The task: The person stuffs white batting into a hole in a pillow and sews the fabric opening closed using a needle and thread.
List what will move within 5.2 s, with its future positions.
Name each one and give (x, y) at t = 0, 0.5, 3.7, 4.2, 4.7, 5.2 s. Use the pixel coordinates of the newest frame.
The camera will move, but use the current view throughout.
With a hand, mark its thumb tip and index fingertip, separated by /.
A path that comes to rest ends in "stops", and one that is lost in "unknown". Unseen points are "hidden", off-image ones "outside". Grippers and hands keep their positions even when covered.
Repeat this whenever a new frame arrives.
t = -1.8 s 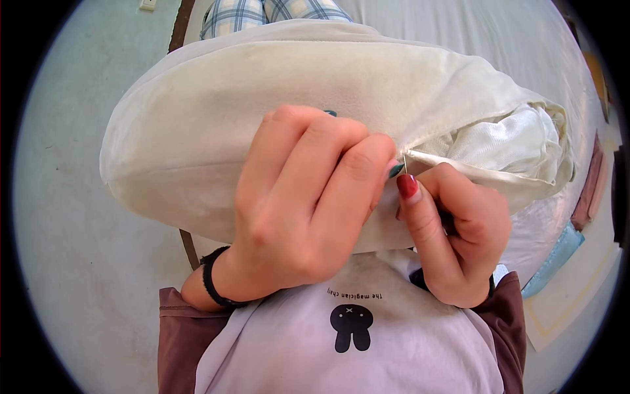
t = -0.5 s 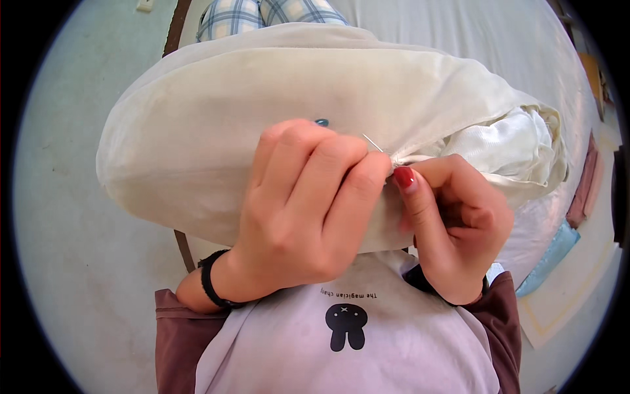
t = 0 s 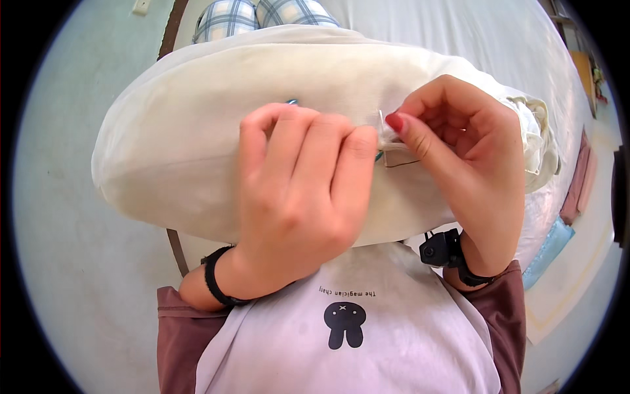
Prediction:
cream pillow: (323, 136) (342, 101) (330, 138) (324, 143) (325, 132) (323, 128)
sewing needle with black thread: (382, 128) (414, 89) hidden hidden hidden (419, 143)
left hand: (348, 147)/(357, 135) (378, 109)/(389, 98) (355, 128)/(364, 127) (352, 131)/(359, 133) (345, 123)/(354, 121) (341, 125)/(350, 116)
right hand: (400, 120)/(401, 118) (412, 98)/(422, 100) unknown

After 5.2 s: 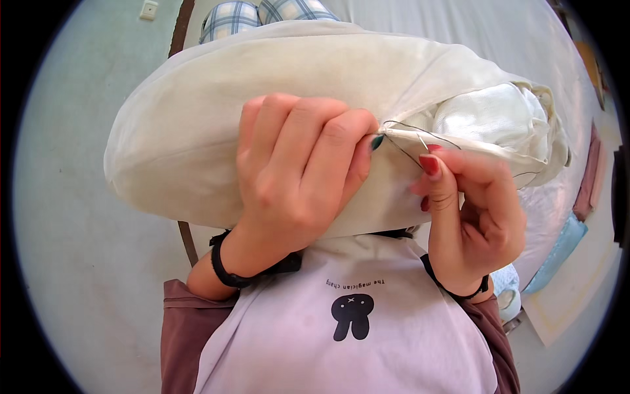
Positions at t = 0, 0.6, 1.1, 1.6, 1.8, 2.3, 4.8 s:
cream pillow: (333, 130) (344, 127) (327, 127) (309, 130) (312, 129) (321, 133) (316, 150)
sewing needle with black thread: (424, 145) (420, 161) (460, 160) (437, 132) (446, 147) (451, 158) hidden
left hand: (350, 127)/(359, 119) (360, 137)/(370, 130) (364, 144)/(363, 134) (351, 143)/(355, 119) (379, 174)/(388, 162) (386, 189)/(385, 171) (431, 199)/(452, 189)
right hand: (432, 164)/(435, 159) (408, 181)/(426, 167) (468, 172)/(462, 149) (452, 145)/(443, 130) (457, 158)/(448, 139) (462, 165)/(455, 144) unknown

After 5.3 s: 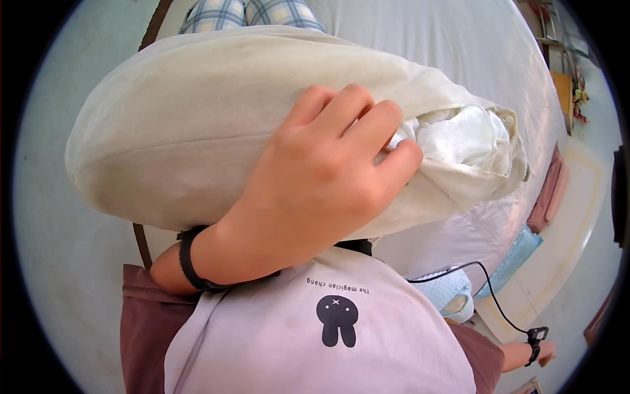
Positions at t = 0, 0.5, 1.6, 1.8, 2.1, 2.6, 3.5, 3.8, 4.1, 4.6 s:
cream pillow: (293, 130) (346, 169) (327, 141) (292, 116) (299, 114) (324, 123) (304, 129) (296, 128) (287, 136) (283, 150)
sewing needle with black thread: hidden hidden (399, 163) (370, 144) (381, 150) (402, 163) (389, 151) (389, 148) (382, 146) (383, 165)
left hand: (395, 179)/(416, 166) (380, 172)/(396, 150) (334, 131)/(347, 125) (315, 108)/(323, 102) (326, 111)/(340, 108) (356, 122)/(374, 123) (346, 125)/(351, 118) (339, 132)/(349, 125) (332, 144)/(344, 140) (334, 148)/(342, 146)
right hand: (529, 353)/(533, 348) (520, 310)/(523, 307) (413, 179)/(414, 182) (395, 164)/(394, 171) (403, 171)/(402, 180) (419, 183)/(418, 188) (395, 163)/(393, 161) (391, 162)/(392, 159) (393, 171)/(388, 164) (387, 207)/(402, 204)

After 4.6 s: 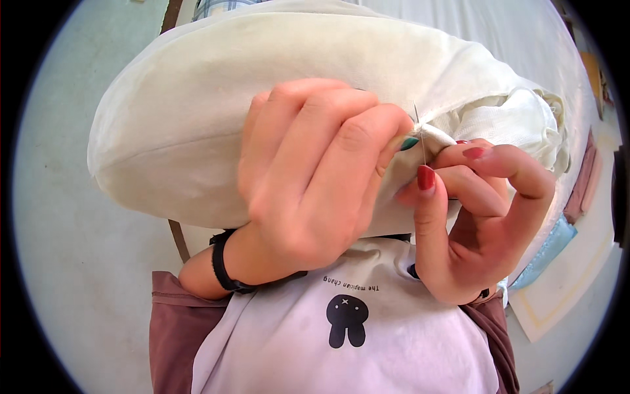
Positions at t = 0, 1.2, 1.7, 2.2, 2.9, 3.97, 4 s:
cream pillow: (327, 122) (340, 112) (331, 114) (329, 113) (341, 82) (405, 63) (401, 64)
sewing needle with black thread: (420, 133) (444, 179) (423, 173) (418, 167) (414, 119) (474, 99) (471, 100)
left hand: (373, 119)/(378, 115) (382, 128)/(396, 120) (362, 128)/(374, 119) (362, 124)/(375, 115) (364, 92)/(372, 76) (426, 69)/(432, 52) (422, 71)/(427, 54)
right hand: (429, 174)/(441, 168) (440, 199)/(449, 220) (421, 197)/(437, 215) (409, 189)/(418, 198) (409, 143)/(414, 145) (478, 112)/(472, 119) (474, 115)/(468, 121)

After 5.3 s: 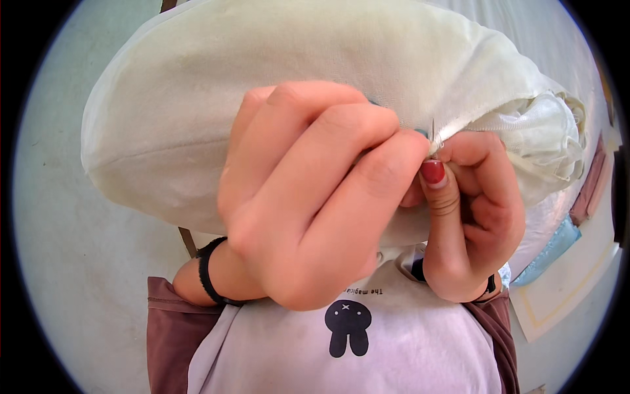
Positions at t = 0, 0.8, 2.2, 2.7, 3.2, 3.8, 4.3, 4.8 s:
cream pillow: (329, 120) (346, 90) (408, 59) (403, 62) (407, 66) (385, 75) (372, 86) (375, 84)
sewing needle with black thread: (433, 136) (435, 124) hidden hidden hidden (510, 117) (467, 126) (464, 126)
left hand: (362, 135)/(393, 132) (373, 107)/(389, 117) (427, 64)/(471, 50) (422, 80)/(458, 79) (409, 94)/(456, 82) (405, 74)/(423, 55) (397, 79)/(403, 73) (398, 84)/(410, 73)
right hand: (426, 159)/(424, 158) (414, 73)/(431, 92) unknown

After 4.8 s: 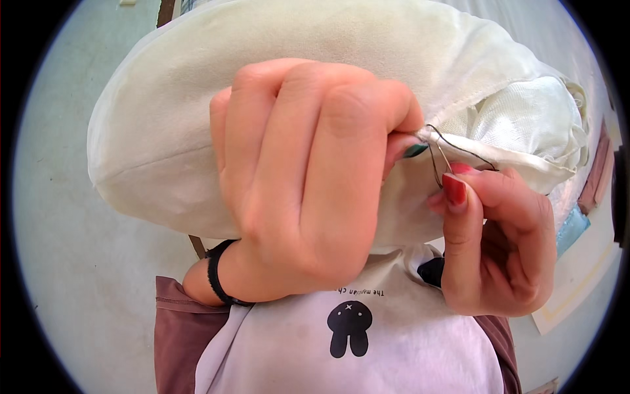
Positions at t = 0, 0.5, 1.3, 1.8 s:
cream pillow: (333, 120) hidden hidden (344, 105)
sewing needle with black thread: (444, 159) (413, 160) (447, 162) (439, 145)
right hand: (457, 182)/(466, 172) (421, 183)/(429, 172) (462, 178)/(465, 166) (452, 159)/(456, 155)

